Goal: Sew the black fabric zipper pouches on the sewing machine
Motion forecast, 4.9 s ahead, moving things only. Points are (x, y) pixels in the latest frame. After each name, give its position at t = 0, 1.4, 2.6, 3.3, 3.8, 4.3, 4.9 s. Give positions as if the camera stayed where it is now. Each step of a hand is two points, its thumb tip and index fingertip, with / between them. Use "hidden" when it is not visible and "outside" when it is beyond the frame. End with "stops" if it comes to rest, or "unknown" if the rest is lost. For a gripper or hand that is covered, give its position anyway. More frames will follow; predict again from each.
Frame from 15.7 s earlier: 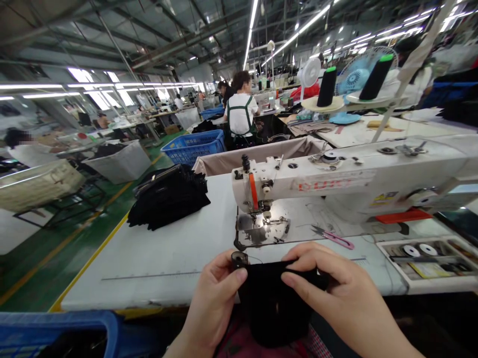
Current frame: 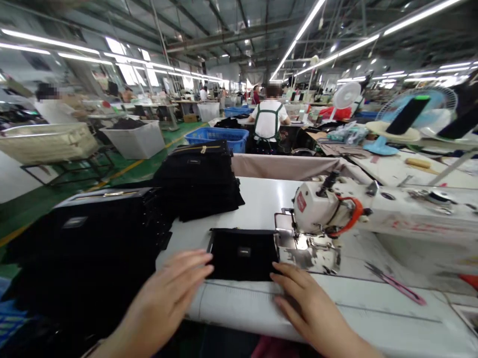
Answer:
black zipper pouch: (243, 255) (316, 338) (320, 342) (256, 278) (262, 271) stops
left hand: (214, 288)/(229, 278) (298, 299)/(291, 290) (295, 303)/(292, 301) (287, 261)/(292, 260) (289, 255)/(298, 255) stops
right hand: (281, 299)/(268, 279) (316, 312)/(322, 318) (317, 308)/(315, 302) (373, 279)/(374, 282) unknown

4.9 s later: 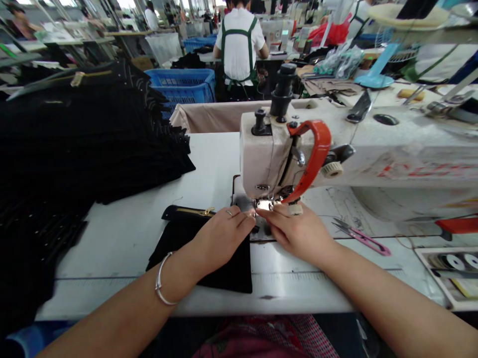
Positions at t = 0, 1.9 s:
black zipper pouch: (205, 251) (223, 225)
left hand: (245, 228)/(255, 222) (257, 190)/(256, 185)
right hand: (271, 223)/(259, 214) (256, 234)/(247, 223)

